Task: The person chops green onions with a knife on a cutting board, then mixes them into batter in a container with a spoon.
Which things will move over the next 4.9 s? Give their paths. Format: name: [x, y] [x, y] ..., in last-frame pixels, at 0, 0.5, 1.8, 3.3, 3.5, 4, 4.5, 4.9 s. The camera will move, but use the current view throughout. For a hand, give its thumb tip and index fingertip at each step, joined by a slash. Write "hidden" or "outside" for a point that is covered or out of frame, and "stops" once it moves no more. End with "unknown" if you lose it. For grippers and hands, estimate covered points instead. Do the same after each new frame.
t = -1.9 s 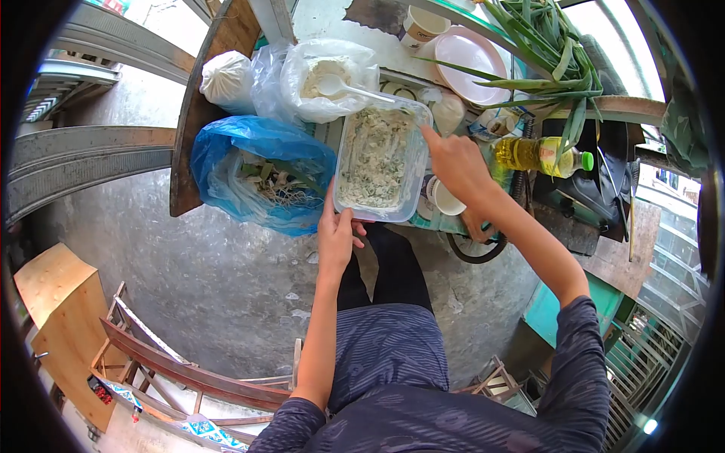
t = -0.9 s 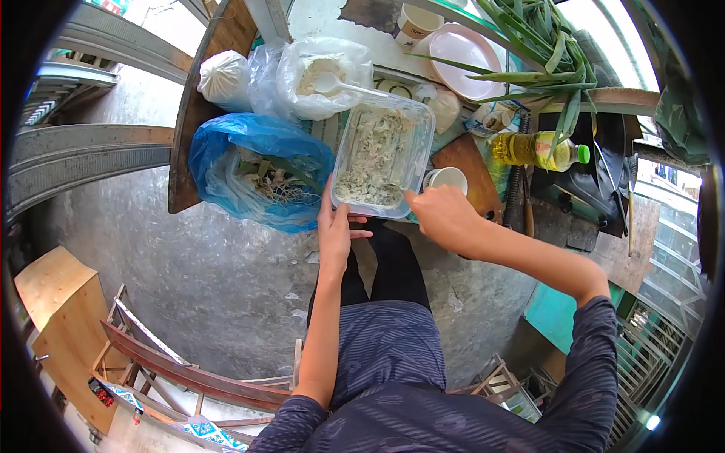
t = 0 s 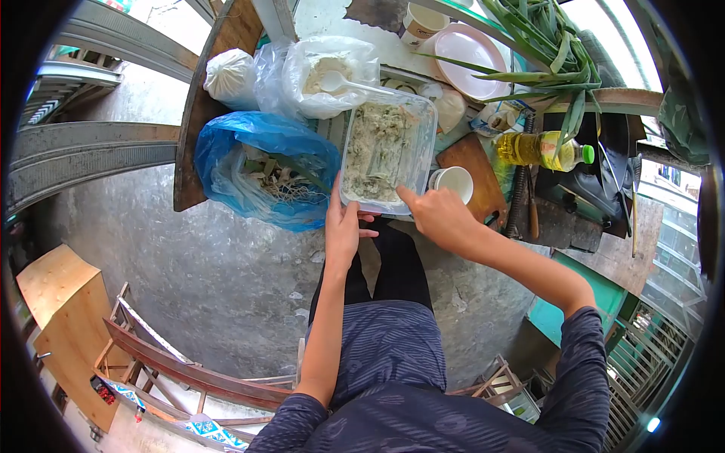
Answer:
metal spoon: [387, 183] [376, 183] [390, 149] [378, 191] [381, 194] [409, 152] [382, 170] [397, 121]
right hand: [420, 202]/[404, 185] [402, 202]/[393, 191] [421, 175]/[410, 152] [410, 207]/[392, 189] [424, 211]/[407, 195] [436, 168]/[426, 159] [397, 166]/[391, 164] [417, 142]/[411, 132]

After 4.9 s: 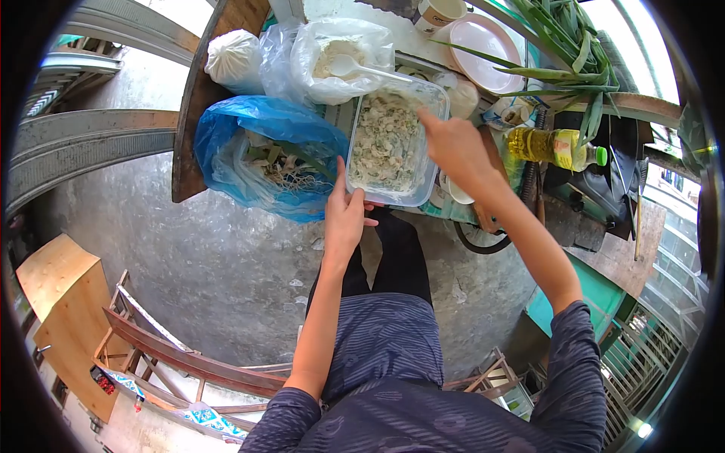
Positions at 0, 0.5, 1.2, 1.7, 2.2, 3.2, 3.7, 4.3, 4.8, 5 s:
metal spoon: [410, 110] [426, 126] [414, 108] [414, 108] [414, 108] [414, 108] [414, 108] [424, 116] [406, 135] [422, 138]
white plastic spoon: [362, 70] [362, 70] [373, 51] [368, 64] [371, 59] [428, 100] [367, 64] stops
left hand: [359, 190]/[338, 160] [360, 190]/[338, 160] [335, 166]/[326, 141] [337, 120]/[305, 92] [334, 115]/[301, 88] [343, 126]/[310, 96] [346, 146]/[324, 115] [352, 173]/[348, 150] [351, 178]/[348, 146] [350, 178]/[347, 144]
right hand: [431, 132]/[425, 122] [450, 135]/[448, 127] [388, 55]/[383, 47] [380, 55]/[371, 62] [421, 46]/[396, 56] [474, 124]/[460, 118] [441, 110]/[448, 76] [453, 133]/[444, 123] [437, 159]/[424, 143] [449, 164]/[440, 148]

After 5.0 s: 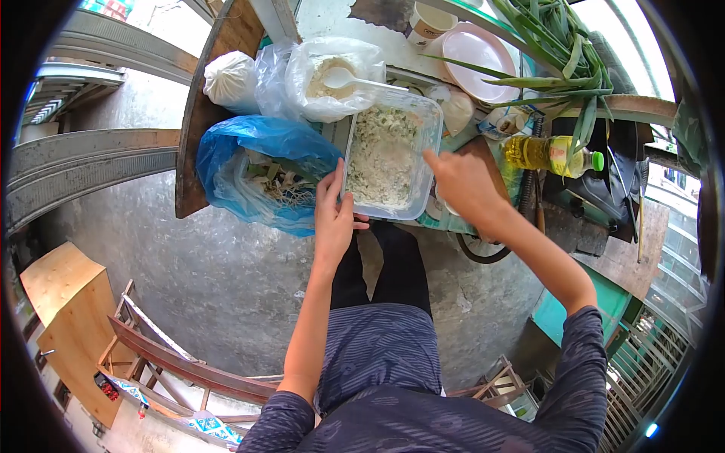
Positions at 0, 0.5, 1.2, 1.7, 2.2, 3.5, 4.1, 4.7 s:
metal spoon: [416, 152] [413, 140] [427, 122] [401, 155] [417, 133] [432, 123] stops
white paper cup: [447, 203] [447, 203] [447, 203] [447, 203] [447, 203] [461, 186] [454, 187] [438, 193]
left hand: [346, 193]/[343, 160] [347, 194]/[344, 162] [350, 196]/[348, 160] [348, 197]/[347, 161] [347, 197]/[345, 161] [337, 203]/[322, 180] [349, 217]/[346, 183] unknown
right hand: [443, 177]/[433, 161] [443, 162]/[432, 150] [447, 156]/[436, 133] [434, 180]/[416, 152] [443, 163]/[426, 139] [433, 189]/[476, 175] [440, 210]/[465, 160] [434, 215]/[443, 168]

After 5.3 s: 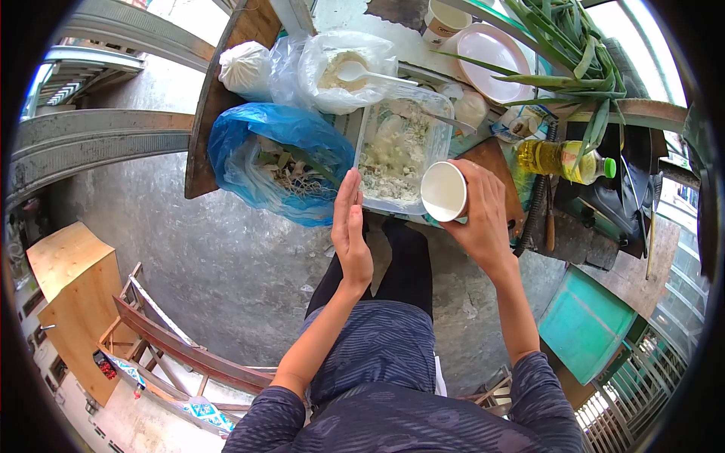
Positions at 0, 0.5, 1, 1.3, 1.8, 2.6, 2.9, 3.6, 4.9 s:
metal spoon: [444, 120] [444, 120] [444, 120] [444, 120] [444, 120] [426, 114] [404, 174] [413, 130] [424, 161]
white paper cup: [446, 191] [506, 189] [537, 179] [543, 187] stops
left hand: [353, 206]/[348, 171] [335, 201]/[326, 169] [329, 194]/[321, 166] [328, 191]/[320, 164] [335, 188]/[328, 164] [359, 180]/[355, 160] stops
right hand: [441, 215]/[453, 164] [476, 188]/[521, 177] [518, 170]/[548, 179] [525, 176]/[554, 186] [527, 188]/[555, 197] [448, 138]/[442, 122] [437, 193]/[423, 174] [441, 152]/[427, 129] [449, 192]/[435, 164]

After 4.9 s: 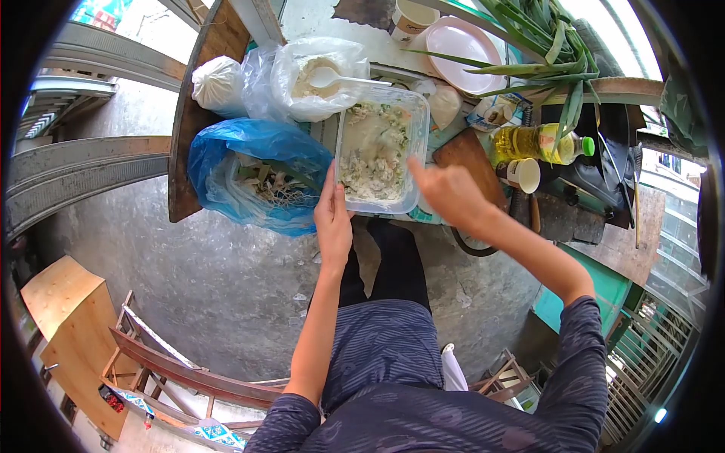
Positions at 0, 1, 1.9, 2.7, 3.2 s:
metal spoon: [403, 159] [406, 120] [397, 175] [395, 174] [390, 188]
right hand: [431, 187]/[415, 161] [433, 150]/[419, 128] [414, 184]/[413, 180] [425, 189]/[411, 173] [421, 202]/[405, 186]

